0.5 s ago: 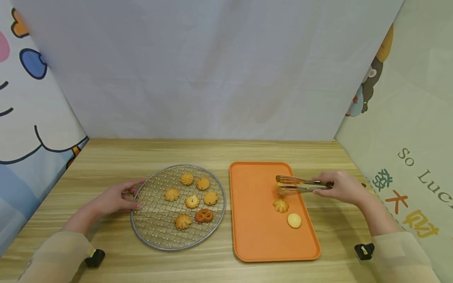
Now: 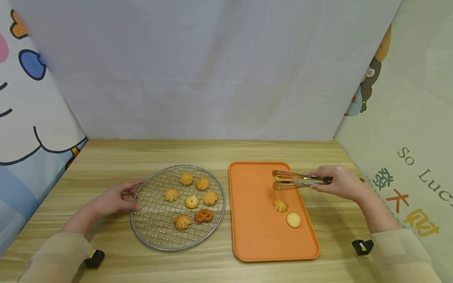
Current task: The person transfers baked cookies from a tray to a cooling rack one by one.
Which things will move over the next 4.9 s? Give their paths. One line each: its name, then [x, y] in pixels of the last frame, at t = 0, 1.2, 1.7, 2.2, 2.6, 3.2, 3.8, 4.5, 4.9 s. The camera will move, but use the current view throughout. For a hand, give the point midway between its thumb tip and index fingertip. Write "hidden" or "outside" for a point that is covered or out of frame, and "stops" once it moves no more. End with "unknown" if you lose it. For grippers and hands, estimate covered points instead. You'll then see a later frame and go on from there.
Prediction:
metal tongs: [306, 180] [280, 164] [262, 161] [241, 165] [225, 172] [205, 186] [194, 195] [186, 200] [185, 201]
golden swirl cookie: [277, 180] [249, 167] [229, 166] [209, 174] [195, 182] [178, 198] [171, 205] [163, 212] [162, 214]
right hand: [302, 179] [278, 165] [260, 161] [242, 164] [229, 170] [210, 182] [199, 189] [191, 194] [191, 196]

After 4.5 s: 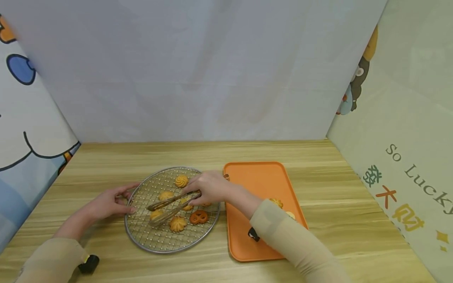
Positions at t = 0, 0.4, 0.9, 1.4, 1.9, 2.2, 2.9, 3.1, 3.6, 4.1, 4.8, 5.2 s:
metal tongs: [179, 202] [179, 203] [179, 201] [185, 195] [191, 187] [201, 180] [231, 170] [243, 168] [273, 171] [293, 177] [304, 193] [302, 199]
right hand: [185, 196] [184, 197] [185, 196] [190, 191] [197, 184] [205, 177] [232, 169] [242, 167] [268, 172] [288, 178] [298, 192] [297, 196]

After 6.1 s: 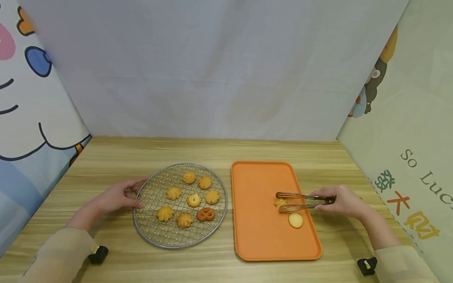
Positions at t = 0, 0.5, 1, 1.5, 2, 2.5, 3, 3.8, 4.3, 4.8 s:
metal tongs: [309, 201] [309, 201] [306, 198] [299, 188] [288, 175] [270, 167] [252, 163] [225, 161] [208, 164] [200, 166]
golden swirl cookie: [282, 204] [281, 204] [278, 202] [269, 192] [257, 181] [241, 174] [223, 170] [197, 166] [181, 167] [175, 169]
right hand: [305, 198] [305, 198] [303, 196] [296, 187] [286, 175] [269, 167] [252, 162] [227, 160] [210, 162] [201, 166]

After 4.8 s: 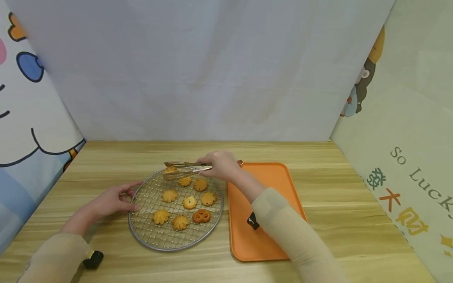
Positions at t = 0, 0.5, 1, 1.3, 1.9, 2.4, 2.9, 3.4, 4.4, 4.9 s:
metal tongs: [195, 167] [191, 172] [191, 173] [191, 172] [195, 166] [205, 161] [222, 158] [243, 158] [293, 171] [309, 185]
right hand: [196, 167] [193, 172] [193, 173] [193, 173] [196, 167] [205, 160] [222, 158] [241, 159] [287, 171] [301, 185]

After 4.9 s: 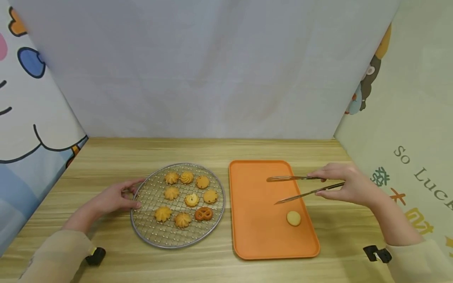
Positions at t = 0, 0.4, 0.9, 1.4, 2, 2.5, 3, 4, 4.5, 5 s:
metal tongs: [313, 184] [320, 199] [323, 206] [322, 207] [323, 207] [322, 207] [314, 201] [289, 180] [271, 173] [250, 166]
pale round cookie: [294, 218] [294, 218] [294, 218] [294, 218] [293, 218] [293, 218] [285, 213] [258, 198] [241, 193] [221, 184]
right hand: [304, 184] [313, 196] [315, 203] [316, 203] [317, 203] [316, 202] [308, 197] [286, 179] [269, 172] [250, 164]

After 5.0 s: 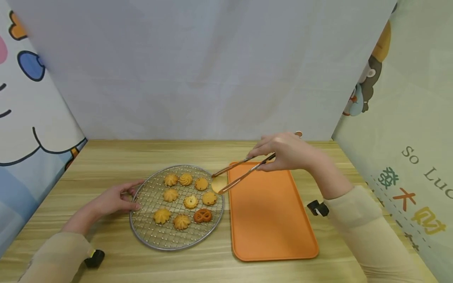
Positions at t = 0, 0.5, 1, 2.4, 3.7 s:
metal tongs: [249, 166] [227, 159] [203, 166] [178, 186] [185, 181]
pale round cookie: [219, 185] [196, 177] [172, 183] [154, 200] [153, 201]
right hand: [249, 165] [228, 158] [205, 164] [181, 182] [188, 178]

